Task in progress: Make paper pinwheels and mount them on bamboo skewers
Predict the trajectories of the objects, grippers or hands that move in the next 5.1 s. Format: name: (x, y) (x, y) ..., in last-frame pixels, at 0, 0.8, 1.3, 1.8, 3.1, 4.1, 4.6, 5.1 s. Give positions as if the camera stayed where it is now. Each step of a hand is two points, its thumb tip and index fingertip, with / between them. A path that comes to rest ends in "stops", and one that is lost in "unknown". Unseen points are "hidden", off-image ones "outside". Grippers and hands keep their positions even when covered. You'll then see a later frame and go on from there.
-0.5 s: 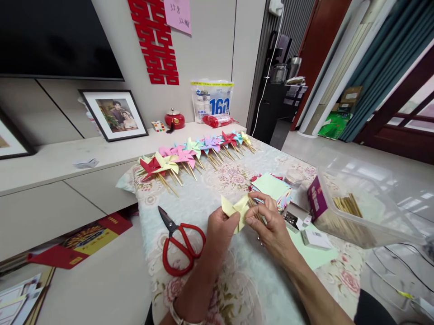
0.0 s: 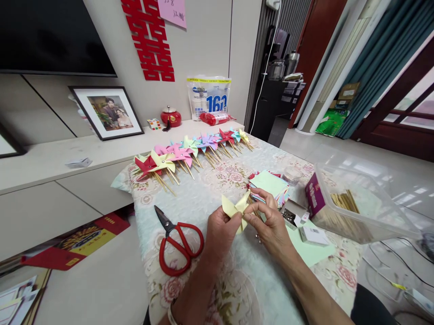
right hand: (244, 211)/(245, 218) (247, 211)/(247, 220) (247, 213)/(248, 220) (247, 213)/(249, 222) (244, 212)/(247, 198) (245, 212)/(246, 201) (245, 213)/(245, 202) (246, 214)/(246, 205)

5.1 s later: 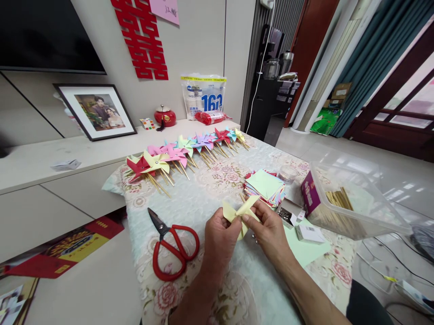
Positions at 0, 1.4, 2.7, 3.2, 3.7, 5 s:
pale yellow paper pinwheel: (239, 213) (239, 217) (229, 207) (228, 209) (227, 207) (242, 217)
left hand: (243, 216)/(240, 209) (247, 217)/(244, 209) (233, 210)/(231, 208) (233, 210)/(231, 207) (232, 208)/(230, 203) (251, 219)/(244, 215)
right hand: (241, 215)/(242, 205) (243, 216)/(247, 220) (326, 203)/(334, 207) unknown

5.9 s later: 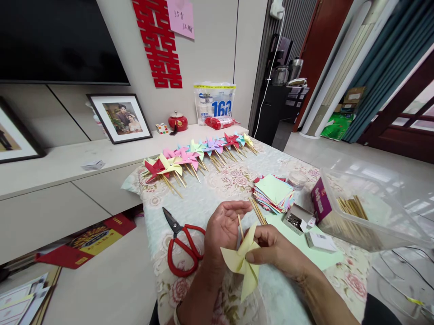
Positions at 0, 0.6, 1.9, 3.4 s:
pale yellow paper pinwheel: (244, 259) (246, 250) (291, 236) (275, 220)
bamboo skewer: (241, 231) (245, 224) (235, 213) hidden
left hand: (225, 206)/(242, 207) (248, 215)/(246, 214) (231, 204)/(225, 209) (244, 207)/(253, 213)
right hand: (245, 260)/(242, 255) (249, 253)/(248, 249) (295, 234)/(287, 228) (281, 219)/(275, 211)

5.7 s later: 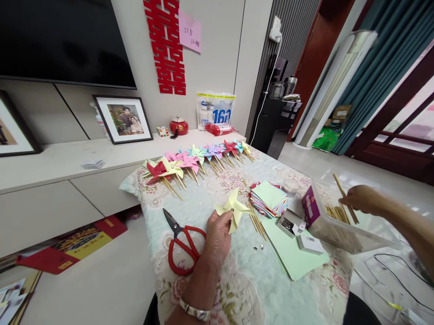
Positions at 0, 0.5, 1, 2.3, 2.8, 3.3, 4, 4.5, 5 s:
pale yellow paper pinwheel: (233, 209) (227, 205) (243, 216) (270, 217) (258, 225) (259, 224) (256, 228) (266, 227) (267, 228)
small metal thumbtack: (233, 209) (227, 206) (245, 217) hidden hidden hidden hidden hidden hidden
bamboo skewer: hidden (244, 250) (245, 252) (234, 214) (242, 212) (251, 218) (248, 214) (254, 218) (256, 217)
bamboo skewer: hidden (247, 249) (260, 240) stops
left hand: (235, 211)/(232, 206) (231, 207)/(225, 201) (249, 217)/(245, 209) (235, 215)/(234, 216) (245, 211)/(243, 204) (254, 217)/(254, 211) (252, 214)/(248, 215) (259, 218)/(255, 220) (259, 219)/(256, 222)

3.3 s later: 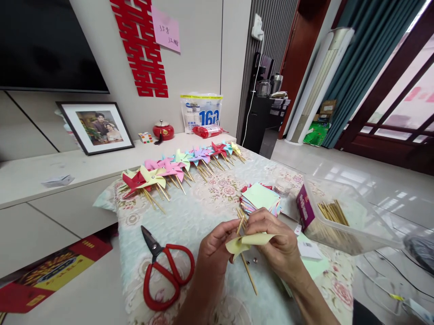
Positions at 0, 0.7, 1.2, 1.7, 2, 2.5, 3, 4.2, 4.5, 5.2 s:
pale yellow paper pinwheel: (245, 242) (242, 247) (253, 245) (255, 246) (255, 246) (252, 246) (250, 246) (254, 241) (256, 243) (246, 233)
bamboo skewer: (237, 234) (233, 229) (240, 233) (242, 233) (243, 233) (242, 233) (241, 234) (242, 239) (242, 241) (233, 254)
left hand: (241, 231)/(242, 222) (238, 229)/(236, 228) (246, 234)/(242, 235) (246, 235)/(243, 237) (242, 236)/(243, 237) (240, 236)/(241, 238) (240, 235)/(240, 239) (241, 242)/(245, 246) (240, 243)/(247, 244) (248, 250)/(249, 242)
right hand: (252, 235)/(243, 238) (249, 240)/(239, 243) (249, 236)/(242, 241) (250, 236)/(244, 241) (250, 237)/(244, 241) (249, 235)/(244, 242) (249, 236)/(243, 241) (248, 236)/(251, 233) (249, 238)/(248, 234) (249, 229)/(251, 204)

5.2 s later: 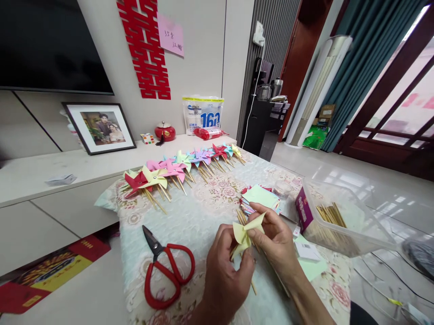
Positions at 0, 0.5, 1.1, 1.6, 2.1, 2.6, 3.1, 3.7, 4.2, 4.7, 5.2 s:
pale yellow paper pinwheel: (246, 233) (244, 225) (234, 228) (226, 225) (224, 225) (229, 227) (231, 226) (238, 230) (227, 219) (201, 214) (199, 212)
small metal thumbtack: hidden hidden (236, 228) (227, 224) (226, 224) (230, 228) hidden hidden (228, 219) (201, 214) (199, 212)
bamboo skewer: (234, 253) hidden hidden hidden hidden hidden (218, 245) (206, 262) (241, 256) (220, 250) (214, 240)
left hand: (248, 250)/(249, 242) (250, 245)/(248, 235) (241, 230)/(239, 226) (231, 226)/(230, 228) (231, 226)/(229, 228) (231, 228)/(232, 228) (230, 233)/(226, 239) (229, 238)/(232, 244) (238, 237)/(238, 223) (218, 227)/(216, 217) (213, 227)/(210, 219)
right hand: (250, 229)/(251, 205) (247, 224)/(248, 204) (246, 225)/(243, 209) (244, 228)/(236, 220) (241, 231)/(236, 214) (235, 236)/(236, 212) (244, 229)/(245, 227) (241, 226)/(253, 238) (241, 232)/(243, 232) (227, 247)/(229, 256) (226, 258)/(229, 263)

